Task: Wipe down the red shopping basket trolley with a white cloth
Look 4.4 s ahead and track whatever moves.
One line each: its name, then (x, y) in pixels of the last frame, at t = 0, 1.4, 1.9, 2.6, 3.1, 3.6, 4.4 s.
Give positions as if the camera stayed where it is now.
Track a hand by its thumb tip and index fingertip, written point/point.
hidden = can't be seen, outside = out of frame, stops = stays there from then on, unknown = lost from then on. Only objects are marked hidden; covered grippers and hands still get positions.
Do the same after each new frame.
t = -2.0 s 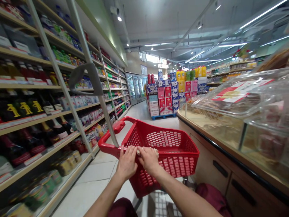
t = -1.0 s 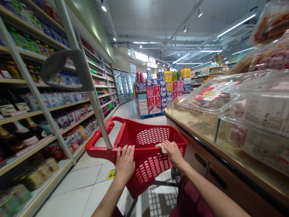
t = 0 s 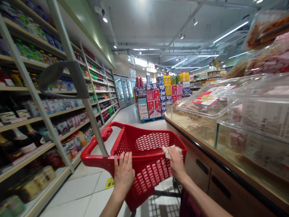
white cloth: (171, 152) (173, 147) (178, 146) (166, 150) (168, 150) (122, 156) (134, 156)
right hand: (174, 158)/(167, 148) (165, 153)/(162, 149) (173, 150)/(174, 148) (165, 154)/(162, 151) (168, 152)/(166, 148) (128, 160)/(124, 154) (142, 160)/(137, 154)

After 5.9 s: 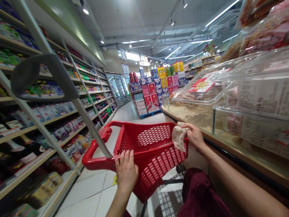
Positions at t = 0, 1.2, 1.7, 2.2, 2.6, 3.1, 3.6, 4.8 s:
white cloth: (179, 136) (167, 142) (179, 138) (180, 137) (180, 137) (166, 143) (165, 143) (81, 123)
left hand: (133, 164)/(133, 151) (132, 164)/(133, 151) (132, 164)/(133, 150) (134, 165)/(133, 150) (134, 166)/(134, 151) (134, 166)/(134, 151) (135, 167)/(134, 151) (99, 175)/(101, 157)
right hand: (187, 131)/(181, 129) (175, 145)/(168, 140) (180, 142)/(173, 138) (181, 142)/(175, 137) (181, 142)/(174, 137) (173, 146)/(166, 140) (172, 148)/(164, 142) (90, 128)/(76, 121)

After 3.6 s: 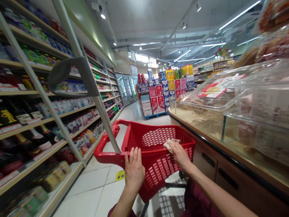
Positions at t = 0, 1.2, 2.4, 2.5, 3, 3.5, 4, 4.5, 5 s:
white cloth: (170, 145) (100, 117) (107, 151) (101, 136) (135, 185) (145, 170) (157, 149) (173, 163) (181, 155)
left hand: (140, 164)/(140, 149) (108, 167)/(110, 151) (107, 169)/(110, 150) (106, 168)/(111, 150) (109, 166)/(111, 150) (111, 163)/(112, 150) (131, 160)/(130, 146) (149, 161)/(148, 148) (149, 161)/(148, 148)
right hand: (177, 151)/(170, 144) (107, 123)/(96, 115) (112, 154)/(104, 153) (110, 147)/(101, 145) (134, 190)/(129, 191) (147, 175)/(140, 174) (163, 162)/(156, 157) (176, 163)/(169, 160) (186, 161)/(177, 156)

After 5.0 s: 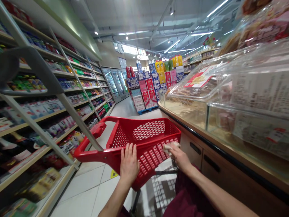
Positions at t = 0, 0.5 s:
white cloth: (170, 148) (178, 138)
right hand: (174, 153)/(166, 149) (184, 147)/(177, 144)

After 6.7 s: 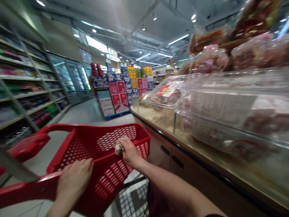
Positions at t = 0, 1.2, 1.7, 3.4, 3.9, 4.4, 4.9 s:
white cloth: (119, 148) (109, 164) (132, 153) (144, 142) (140, 146) (144, 147) (129, 157)
left hand: (88, 165)/(89, 165) (86, 177)/(86, 178) (89, 176)/(89, 175) (89, 177)/(91, 178) (91, 175)/(92, 176) (89, 177)/(89, 177) (87, 177)/(88, 177)
right hand: (122, 150)/(116, 140) (114, 171)/(107, 161) (131, 154)/(124, 148) (146, 143)/(142, 142) (142, 149)/(137, 144) (143, 147)/(139, 143) (134, 155)/(129, 151)

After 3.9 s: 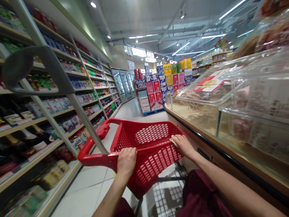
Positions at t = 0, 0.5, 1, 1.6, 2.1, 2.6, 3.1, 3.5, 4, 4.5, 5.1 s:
white cloth: (173, 141) (178, 143) (163, 148) (167, 143) (179, 141) (172, 138) (173, 145) (186, 140) (178, 141) (161, 144) (177, 140)
right hand: (176, 144)/(171, 139) (177, 143)/(173, 139) (167, 147)/(162, 143) (166, 147)/(167, 138) (181, 143)/(177, 141) (177, 134)/(174, 133) (175, 150)/(170, 145) (189, 136)/(184, 135) (179, 147)/(176, 137) (171, 146)/(164, 141) (178, 144)/(171, 138)

